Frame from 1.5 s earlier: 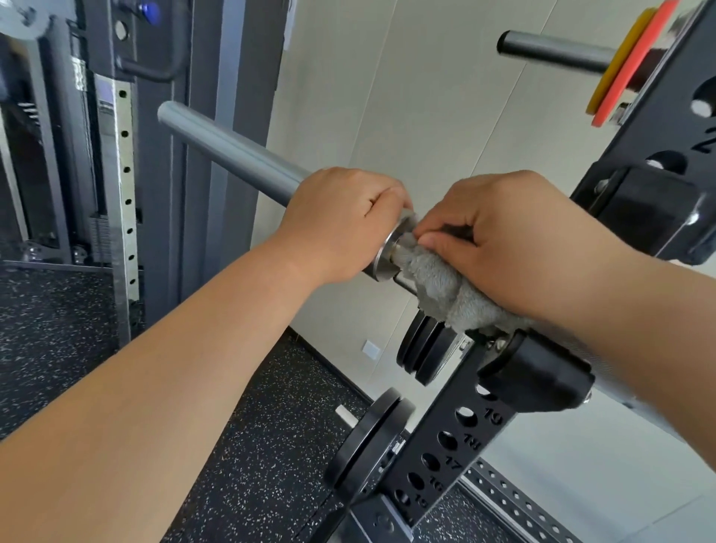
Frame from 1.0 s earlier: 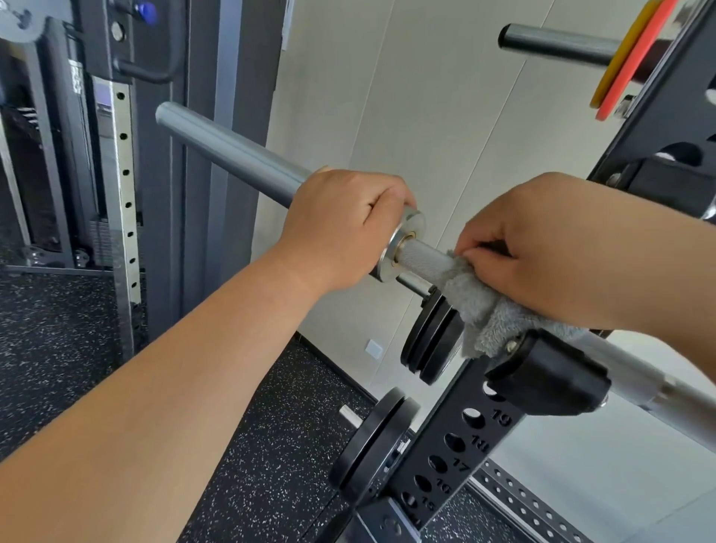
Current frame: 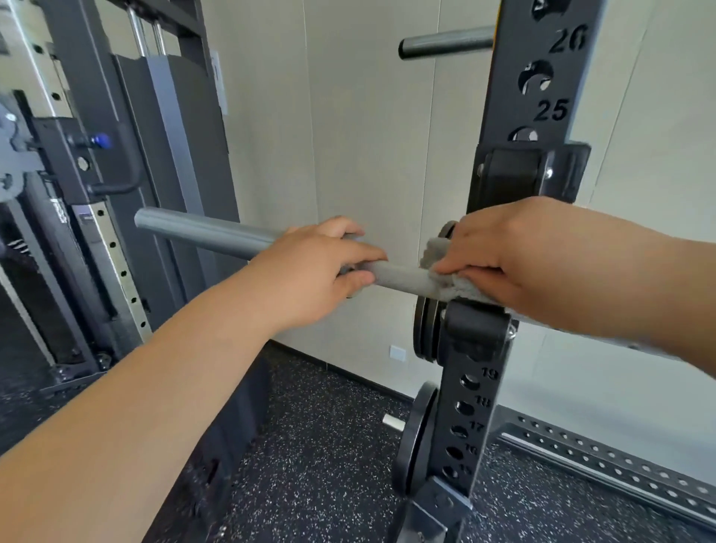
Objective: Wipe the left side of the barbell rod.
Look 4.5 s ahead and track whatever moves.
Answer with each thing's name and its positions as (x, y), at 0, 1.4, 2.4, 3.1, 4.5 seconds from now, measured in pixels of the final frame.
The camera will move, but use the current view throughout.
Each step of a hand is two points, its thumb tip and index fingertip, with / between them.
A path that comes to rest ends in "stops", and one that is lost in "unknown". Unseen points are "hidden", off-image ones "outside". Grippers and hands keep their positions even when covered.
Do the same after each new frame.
gray cleaning cloth: (464, 286) (423, 297) (425, 316) (426, 310) (437, 298)
left hand: (372, 271)/(389, 258) (391, 285)/(376, 239) (386, 285)/(372, 239) (378, 294)/(369, 240) (374, 279)/(365, 241)
right hand: (461, 273)/(436, 282) (390, 264)/(380, 277) (374, 277)/(391, 278) (373, 282)/(402, 288) (389, 284)/(408, 295)

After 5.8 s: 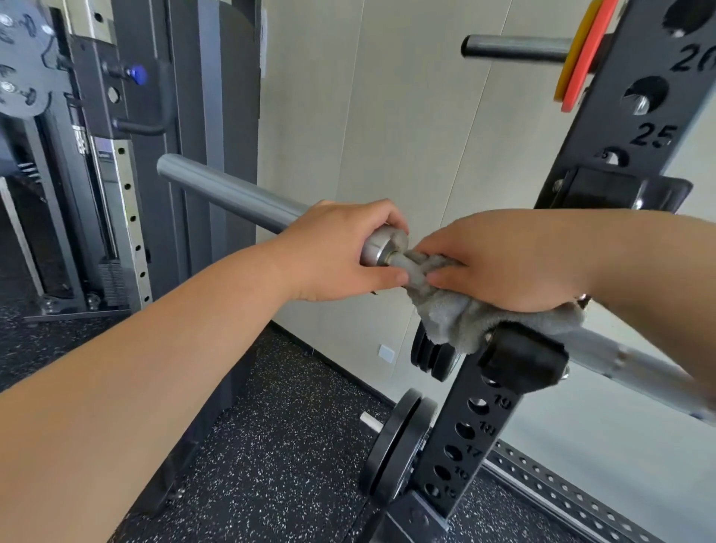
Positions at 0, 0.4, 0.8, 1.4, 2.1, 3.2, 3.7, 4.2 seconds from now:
gray cleaning cloth: (475, 313) (483, 312) (486, 312) (453, 311) (477, 308) (471, 314) (437, 275) (423, 266)
left hand: (408, 274)/(402, 236) (409, 273)/(403, 237) (407, 244)/(402, 238) (408, 232)/(401, 240) stops
right hand: (422, 277)/(448, 295) (449, 292)/(419, 303) (482, 278)/(435, 294) (456, 289)/(437, 300) (498, 289)/(469, 293) (493, 296)/(454, 324) (445, 317)/(419, 310) (435, 314)/(405, 307)

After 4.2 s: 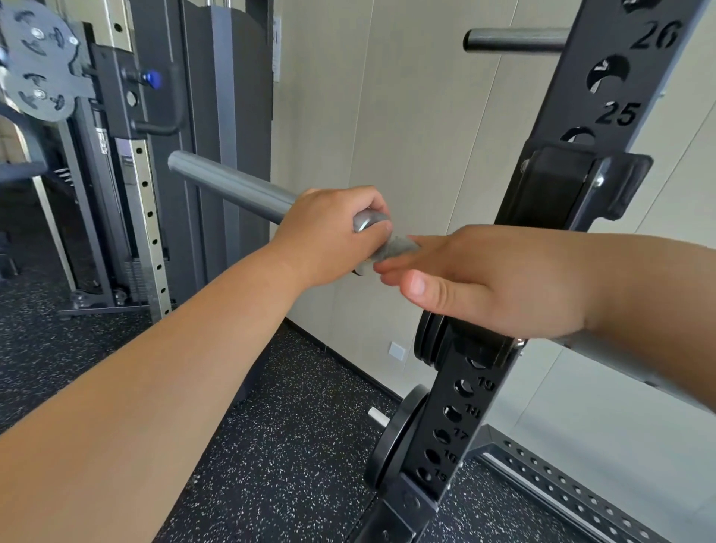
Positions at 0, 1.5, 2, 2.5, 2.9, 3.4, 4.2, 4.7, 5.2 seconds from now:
gray cleaning cloth: (397, 246) (544, 344) (556, 362) (597, 390) (562, 387) (580, 397) (627, 418) (597, 394) (586, 400)
left hand: (387, 220)/(383, 223) (428, 223)/(387, 251) (410, 226)/(382, 258) (418, 225)/(389, 254) (411, 226)/(388, 254) (413, 229)/(393, 258) stops
right hand: (407, 292)/(381, 287) (563, 347)/(528, 312) (543, 296)/(480, 276) (568, 312)/(492, 299) (537, 302)/(463, 268) (559, 319)/(480, 285) (599, 347)/(523, 290) (595, 351)/(560, 308) (553, 330)/(611, 364)

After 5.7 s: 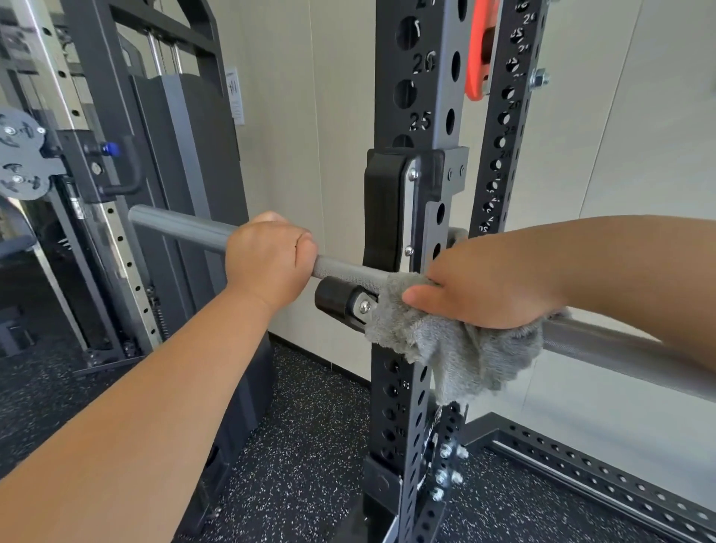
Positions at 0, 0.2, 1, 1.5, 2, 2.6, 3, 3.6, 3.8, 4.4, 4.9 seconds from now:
gray cleaning cloth: (459, 341) (427, 333) (402, 329) (401, 326) (441, 344) (458, 344) (401, 303) (421, 340) (411, 351) (403, 334) (437, 357)
left hand: (295, 241)/(296, 263) (298, 239)/(296, 263) (299, 240)/(296, 266) (301, 240)/(298, 264) (299, 240)/(293, 265) (300, 239)/(292, 265) (316, 230)/(292, 272) (342, 235)/(327, 276) (362, 238)/(323, 270) (342, 246)/(318, 277) (337, 248)/(318, 273)
right hand: (399, 286)/(459, 312) (383, 263)/(421, 295) (398, 293)/(421, 295) (409, 294)/(416, 299) (418, 285)/(426, 291) (393, 315)/(434, 320) (456, 302)/(439, 291) (395, 271)/(442, 307) (388, 260)/(397, 268) (386, 267)/(430, 302) (399, 255)/(450, 301)

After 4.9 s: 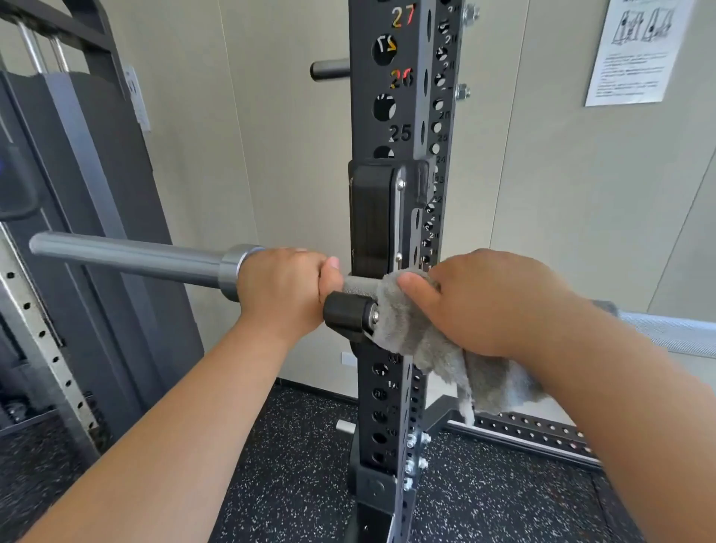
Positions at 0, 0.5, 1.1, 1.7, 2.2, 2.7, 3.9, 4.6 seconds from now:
gray cleaning cloth: (453, 354) (457, 359) (491, 329) (462, 355) (448, 362) (470, 361) (532, 348) (559, 352)
left hand: (327, 260)/(309, 289) (329, 258)/(308, 290) (345, 259)/(308, 287) (331, 256)/(310, 283) (331, 252)/(307, 283) (337, 257)/(313, 284) (402, 279)/(391, 300) (406, 291)/(410, 281)
right hand: (405, 263)/(452, 300) (392, 278)/(425, 283) (392, 295)/(427, 295) (398, 266)/(426, 277) (396, 255)/(397, 258) (377, 287)/(407, 294) (422, 296)/(452, 306) (451, 288)/(496, 305)

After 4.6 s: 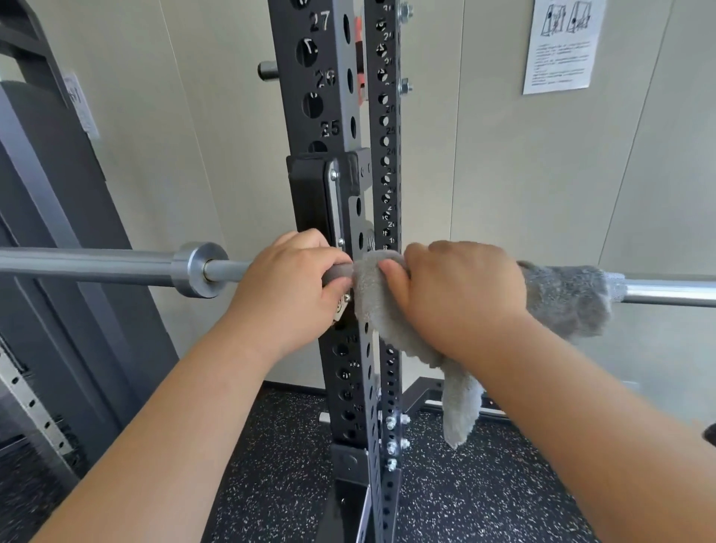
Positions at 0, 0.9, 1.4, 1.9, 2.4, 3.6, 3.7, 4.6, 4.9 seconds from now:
gray cleaning cloth: (475, 311) (523, 306) (530, 300) (560, 299) (561, 317) (592, 328) (584, 316) (575, 321) (585, 331)
left hand: (346, 272)/(351, 263) (399, 255)/(378, 285) (424, 308)/(392, 287) (388, 277)/(387, 289) (433, 295)/(399, 298) (459, 286)/(411, 293) (463, 290)/(399, 294) (409, 277)/(392, 284) (468, 283)/(397, 286)
right hand: (382, 264)/(425, 277) (434, 303)/(434, 282) (442, 309)/(445, 285) (468, 299)/(493, 282) (461, 299)/(517, 283) (482, 291)/(532, 283) (490, 283)/(501, 280) (456, 308)/(496, 281) (506, 240)/(515, 257)

